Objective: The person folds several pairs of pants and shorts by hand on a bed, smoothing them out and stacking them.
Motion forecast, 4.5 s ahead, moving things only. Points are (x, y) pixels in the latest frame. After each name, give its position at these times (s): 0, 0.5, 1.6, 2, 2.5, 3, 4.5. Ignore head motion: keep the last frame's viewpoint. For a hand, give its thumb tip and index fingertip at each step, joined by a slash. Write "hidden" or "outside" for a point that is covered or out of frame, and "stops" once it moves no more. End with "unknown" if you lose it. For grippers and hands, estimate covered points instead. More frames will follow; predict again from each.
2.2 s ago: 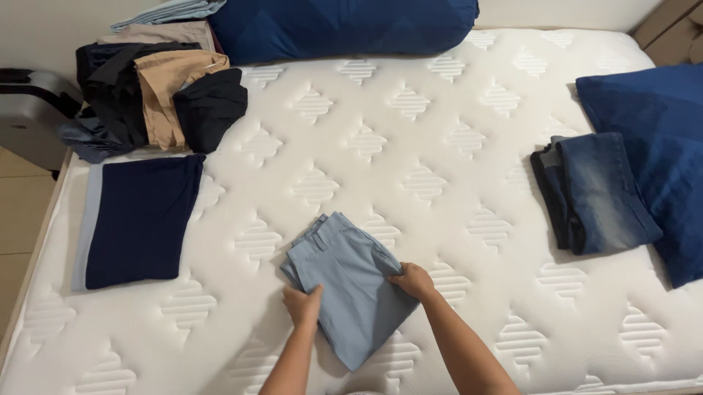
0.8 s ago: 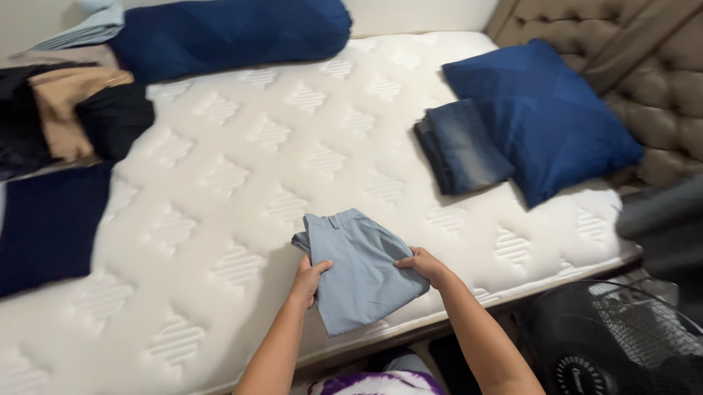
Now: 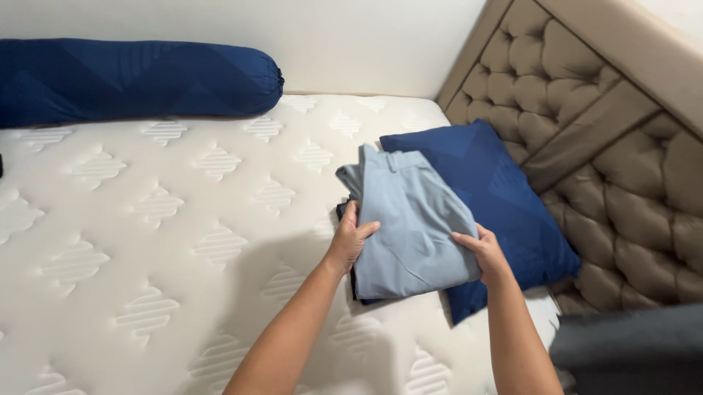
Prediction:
light blue folded trousers: (412, 227) (397, 239) (396, 206) stops
left hand: (378, 224)/(374, 203) (379, 276)/(367, 262) (178, 394)/(166, 377) outside outside outside outside
right hand: (454, 236)/(453, 225) (432, 252)/(438, 252) (272, 332)/(287, 297) outside/(136, 370) outside outside outside

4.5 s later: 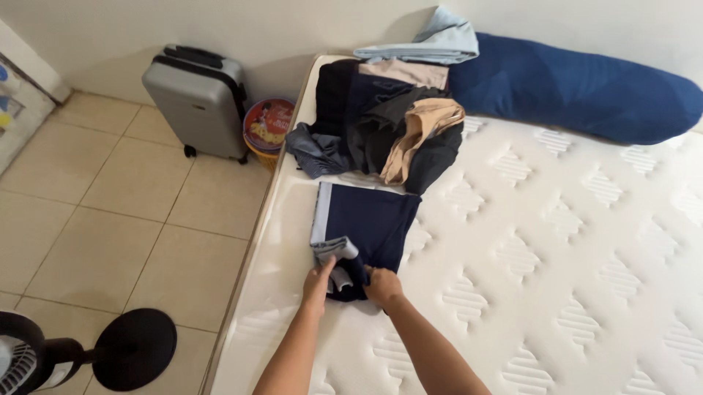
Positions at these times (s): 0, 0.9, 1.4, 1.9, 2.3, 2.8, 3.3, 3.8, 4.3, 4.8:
navy garment with light blue band: (362, 236) (357, 331) (344, 327) stops
pile of assorted pants: (379, 123) (379, 123) (379, 123) (369, 116) (366, 141) (369, 199) (379, 202) (366, 199) stops
black number 10 shorts: (436, 157) (436, 157) (436, 157) (433, 147) (410, 187) (412, 254) (423, 255) (410, 272) (431, 251) (447, 272)
left hand: (332, 257)/(332, 264) (306, 289)/(295, 297) (363, 190)/(328, 166) (353, 149)/(328, 124) (342, 168)/(336, 169) (352, 239)/(343, 239) (342, 273)/(327, 249) (358, 305)/(353, 283) (368, 307)/(365, 286) (400, 290)/(389, 273)
right hand: (365, 282)/(364, 266) outside/(364, 359) (406, 199)/(433, 173) (399, 159)/(405, 160) (388, 199)/(396, 193) (385, 270)/(399, 262) (408, 283)/(414, 265) (414, 303)/(410, 280) (430, 280)/(423, 277) (530, 273)/(531, 264)

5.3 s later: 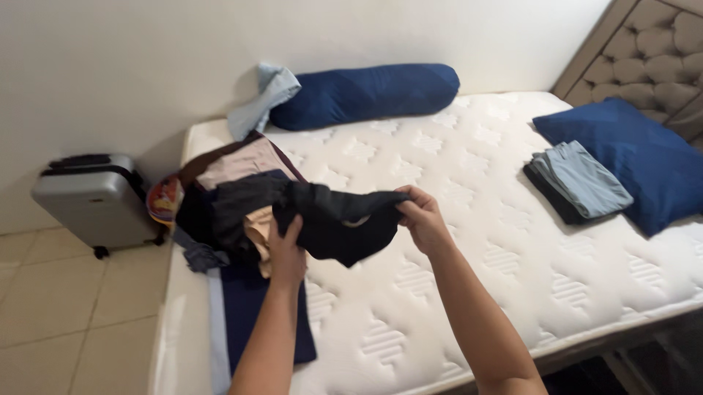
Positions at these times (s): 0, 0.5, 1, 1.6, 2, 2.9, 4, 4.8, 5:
black number 10 shorts: (341, 223) (440, 259) (450, 262) (431, 265) (421, 293) (414, 252) (395, 251) (410, 262) (417, 265)
left hand: (298, 219)/(289, 204) (425, 243)/(435, 225) (447, 247)/(455, 226) (423, 243)/(431, 229) (416, 237)/(425, 226) (409, 237)/(408, 232) (357, 228)/(363, 224) (408, 213)/(400, 185) (415, 209)/(390, 179)
right hand: (399, 204)/(395, 198) (476, 221)/(455, 212) (452, 247)/(440, 228) (441, 236)/(433, 233) (425, 247)/(414, 231) (445, 254)/(429, 243) (443, 207)/(433, 205) (431, 221)/(418, 208) (437, 217)/(432, 205)

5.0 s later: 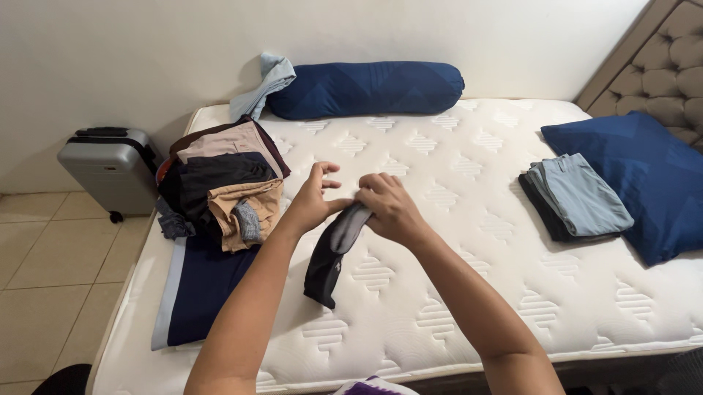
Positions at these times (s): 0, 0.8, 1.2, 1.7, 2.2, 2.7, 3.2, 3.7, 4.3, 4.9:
black number 10 shorts: (333, 252) (352, 243) (357, 236) (367, 229) (401, 258) (420, 277) (423, 269) (431, 278) (440, 260) (437, 253)
left hand: (352, 200)/(336, 170) (364, 209)/(368, 207) (335, 233)/(339, 220) (297, 218)/(298, 208) (330, 244)/(339, 236) (359, 250)/(363, 242) (387, 253)/(389, 246) (409, 247)/(402, 248) (389, 241)/(386, 237) (382, 229)/(372, 224)
right hand: (365, 210)/(357, 197) (371, 216)/(375, 204) (390, 195)/(383, 186) (450, 182)/(449, 171) (491, 230)/(487, 222) (492, 256)/(488, 251) (483, 268)/(486, 265) (491, 268)/(499, 266) (445, 256)/(446, 245) (423, 291)/(422, 288)

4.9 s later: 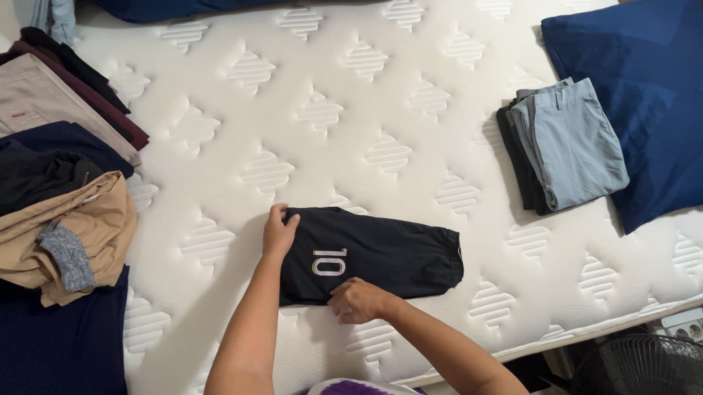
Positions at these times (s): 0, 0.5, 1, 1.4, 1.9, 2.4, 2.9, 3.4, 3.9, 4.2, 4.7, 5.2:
black number 10 shorts: (368, 256) (370, 260) (369, 262) (368, 263) (366, 265) (363, 265) (328, 263) (322, 265) (336, 295) (394, 288) (570, 234) (608, 166)
left hand: (297, 217)/(286, 207) (291, 233)/(285, 228) (292, 250)/(285, 252) (294, 268)/(288, 259) (302, 277)/(300, 249) (337, 298)/(338, 276) (303, 247)/(297, 244) (298, 275)/(279, 266) (296, 287)/(292, 275) (356, 272)/(355, 260) (541, 192)/(545, 178) (604, 129)/(626, 114)
right hand: (342, 319)/(341, 314) (354, 297)/(344, 257) (354, 306)/(350, 251) (352, 308)/(348, 252) (399, 263)/(416, 243) (433, 261)/(442, 263) (303, 282)/(320, 255) (358, 263)/(372, 257) (380, 293)/(373, 277) (441, 303)/(435, 286) (613, 266)/(613, 246) (615, 194)/(611, 189)

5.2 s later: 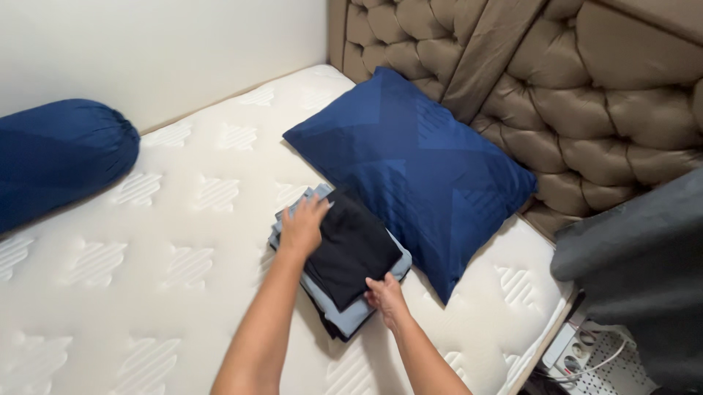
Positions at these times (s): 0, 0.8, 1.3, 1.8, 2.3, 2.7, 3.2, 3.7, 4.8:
black number 10 shorts: (351, 248) (330, 250) stops
left hand: (319, 222)/(329, 201) (337, 296)/(313, 249) outside/(223, 387) outside outside outside outside outside outside
right hand: (368, 272)/(370, 265) (345, 291)/(392, 262) outside/(335, 360) outside outside outside outside outside outside

